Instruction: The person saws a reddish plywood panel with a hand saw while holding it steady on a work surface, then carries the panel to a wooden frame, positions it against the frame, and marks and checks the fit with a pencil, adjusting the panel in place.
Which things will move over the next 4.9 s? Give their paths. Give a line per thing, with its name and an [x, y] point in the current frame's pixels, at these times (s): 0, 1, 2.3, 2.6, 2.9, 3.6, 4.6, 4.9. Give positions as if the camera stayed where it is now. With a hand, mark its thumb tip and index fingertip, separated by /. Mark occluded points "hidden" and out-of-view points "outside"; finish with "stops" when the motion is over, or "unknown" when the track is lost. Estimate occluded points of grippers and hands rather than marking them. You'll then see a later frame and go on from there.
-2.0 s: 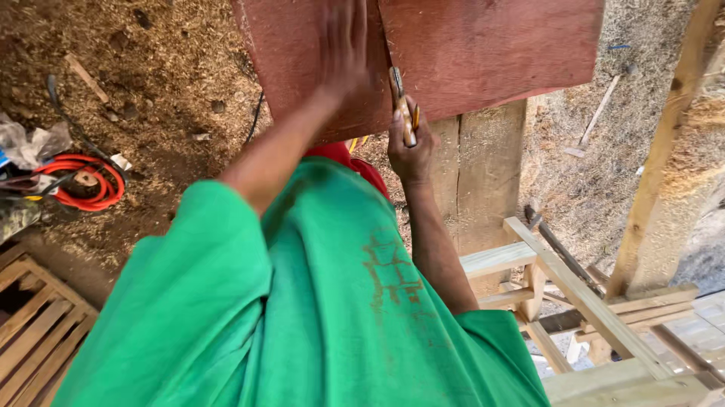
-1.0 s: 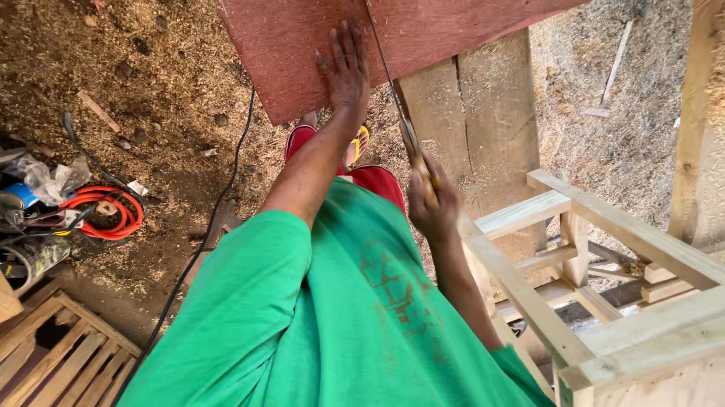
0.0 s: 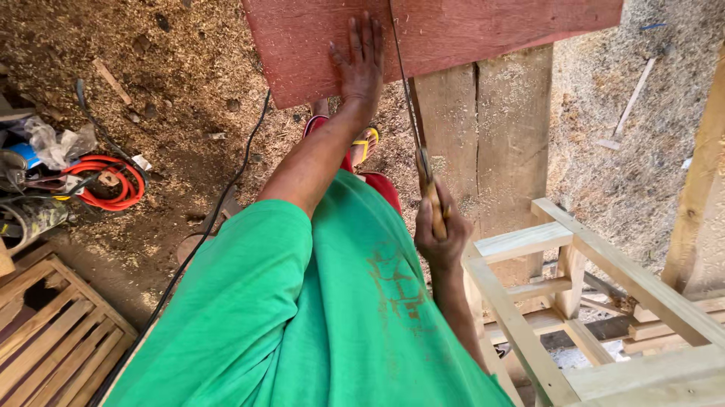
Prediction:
reddish plywood panel: [321, 41] [316, 45] [312, 41] [323, 39] [323, 41] [324, 61] [321, 55] [321, 50]
hand saw with wooden handle: [413, 124] [416, 138] [399, 65] [404, 55] [402, 54] [421, 133] [408, 88] [423, 153]
yellow pencil: [443, 201] [448, 221] [418, 101] [428, 97] [427, 93] [450, 197] [427, 121] [453, 232]
left hand: [374, 46]/outside [372, 43]/outside [371, 43]/outside [374, 85]/[363, 44] [387, 48]/[387, 53] [389, 74]/[386, 77] [381, 53]/[383, 57] [380, 55]/[382, 58]
right hand: [425, 189]/[432, 169] [428, 211]/[439, 189] [403, 107]/[412, 91] [409, 96]/[416, 80] [408, 92]/[415, 77] [429, 193]/[438, 172] [409, 134]/[415, 121] [434, 217]/[444, 196]

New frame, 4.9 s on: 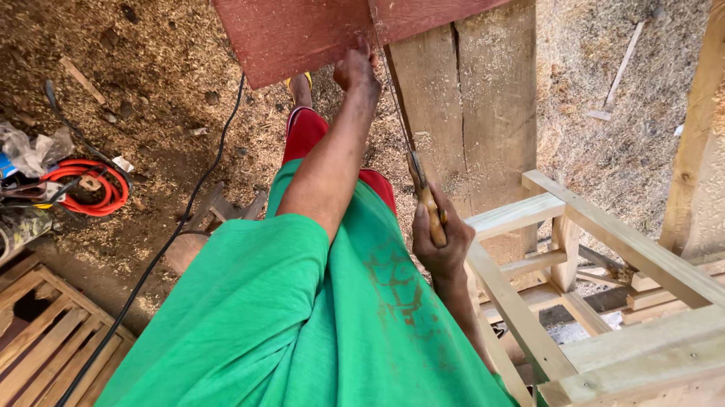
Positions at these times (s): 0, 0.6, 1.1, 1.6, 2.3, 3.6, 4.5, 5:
reddish plywood panel: [294, 29] [295, 30] [294, 28] [294, 29] [292, 28] [364, 38] [386, 218] [413, 283]
hand saw with wooden handle: [406, 130] [406, 111] [409, 125] [412, 125] [397, 85] [520, 238] [462, 384] outside
yellow pencil: [441, 210] [432, 176] [437, 192] [443, 207] [418, 131] [450, 128] [378, 302] [377, 345]
left hand: [357, 32]/[360, 36] [356, 34]/[359, 37] [354, 30]/[358, 34] [352, 30]/[357, 35] [352, 34]/[357, 39] [355, 119]/[356, 113] [300, 201]/[316, 193] [372, 246]/[373, 242]
right hand: [421, 196]/[430, 174] [412, 168]/[420, 145] [420, 181]/[426, 161] [421, 193]/[430, 173] [399, 126]/[407, 112] [429, 123]/[447, 93] [377, 278]/[376, 281] [382, 323]/[379, 327]

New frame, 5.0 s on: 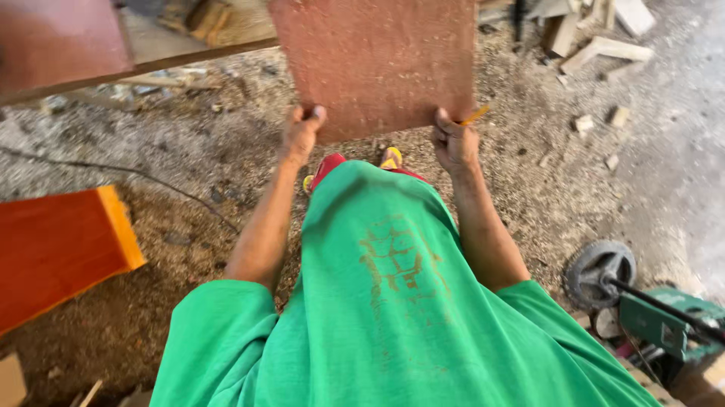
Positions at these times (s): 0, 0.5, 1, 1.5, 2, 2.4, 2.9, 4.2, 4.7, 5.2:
reddish plywood panel: [379, 57] [407, 39] [377, 37] [390, 35] [391, 53] [384, 47] [381, 64] [372, 61] [375, 57] [377, 55]
yellow pencil: [473, 116] [497, 106] [491, 107] [497, 116] [506, 124] [499, 109] [473, 129] [481, 78] outside outside
left hand: [325, 105]/[326, 104] [327, 54]/[300, 51] [484, 61]/outside [467, 34]/outside [446, 55]/outside [398, 87]/[368, 39] [298, 69]/[311, 89] [309, 35]/outside [312, 23]/outside [311, 23]/outside
right hand: [439, 106]/[448, 110] [467, 94]/[472, 98] [458, 92]/[455, 98] [474, 102]/[478, 118] [473, 108]/[475, 119] [469, 92]/[471, 108] [448, 109]/[453, 124] [454, 74]/[454, 71] [428, 1]/outside [432, 3]/outside

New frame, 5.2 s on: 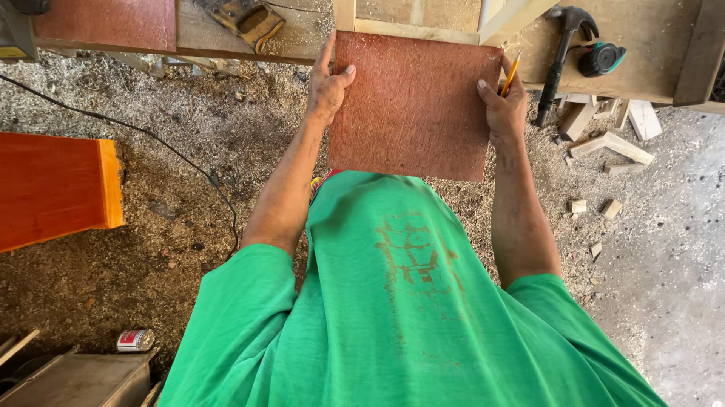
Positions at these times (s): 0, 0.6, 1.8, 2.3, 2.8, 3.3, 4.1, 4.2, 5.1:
yellow pencil: [510, 76] [507, 75] [513, 89] [507, 101] [511, 116] [511, 117] [492, 98] [497, 93] [497, 90]
left hand: [361, 62]/[335, 10] [360, 60]/[334, 6] [362, 57]/[355, 41] [360, 57]/[363, 63] [351, 57]/[354, 68] [338, 55]/[346, 61] [346, 59]/[311, 28] [352, 51]/[316, 13] [349, 37]/[328, 2]
right hand: [474, 76]/[502, 42] [471, 73]/[502, 41] [480, 85]/[491, 80] [480, 93]/[496, 85] [484, 105]/[501, 100] [490, 106]/[489, 111] [467, 96]/[474, 94] [470, 93]/[476, 92] [471, 91]/[477, 91]

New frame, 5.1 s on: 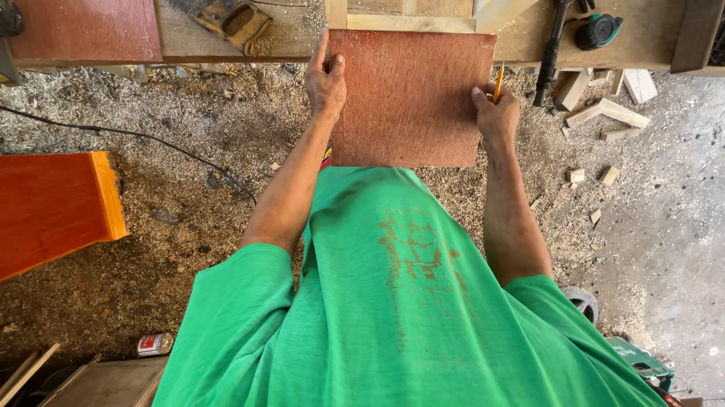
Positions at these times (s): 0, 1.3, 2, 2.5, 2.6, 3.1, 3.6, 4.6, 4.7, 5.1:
reddish plywood panel: [408, 98] [420, 99] [408, 123] [424, 141] [433, 144] [513, 141] [635, 89] outside outside outside
yellow pencil: [498, 84] [401, 59] [497, 82] [540, 129] [553, 132] [623, 165] outside outside outside hidden
left hand: [346, 42]/[322, 7] [345, 55]/[327, 19] [334, 84]/[312, 53] [343, 90]/[339, 64] [335, 92]/[345, 69] [416, 111]/[434, 108] [546, 54]/[559, 63] outside outside outside
right hand: [472, 86]/[478, 85] [385, 39]/[380, 54] [476, 87]/[489, 91] [508, 135]/[507, 115] [519, 140]/[516, 124] [588, 161]/[582, 147] [684, 115]/[673, 103] outside outside outside

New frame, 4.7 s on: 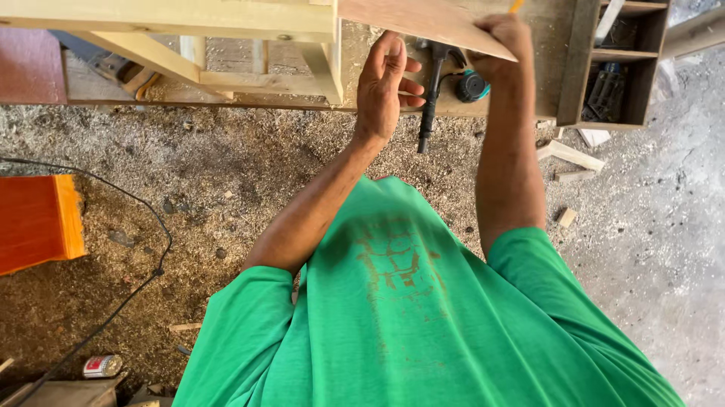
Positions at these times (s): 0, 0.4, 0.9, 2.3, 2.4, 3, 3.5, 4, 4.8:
reddish plywood panel: [425, 18] [375, 6] hidden hidden hidden outside [201, 17] [186, 16] [213, 9]
yellow pencil: [517, 6] hidden hidden [258, 51] [250, 59] hidden hidden [115, 48] [146, 51]
left hand: [394, 49]/[398, 31] [350, 41]/[354, 24] [244, 65]/[257, 67] outside outside outside/[201, 16] [203, 7]/[193, 14] [207, 7]/[209, 15] outside
right hand: [473, 9]/[476, 14] outside unknown

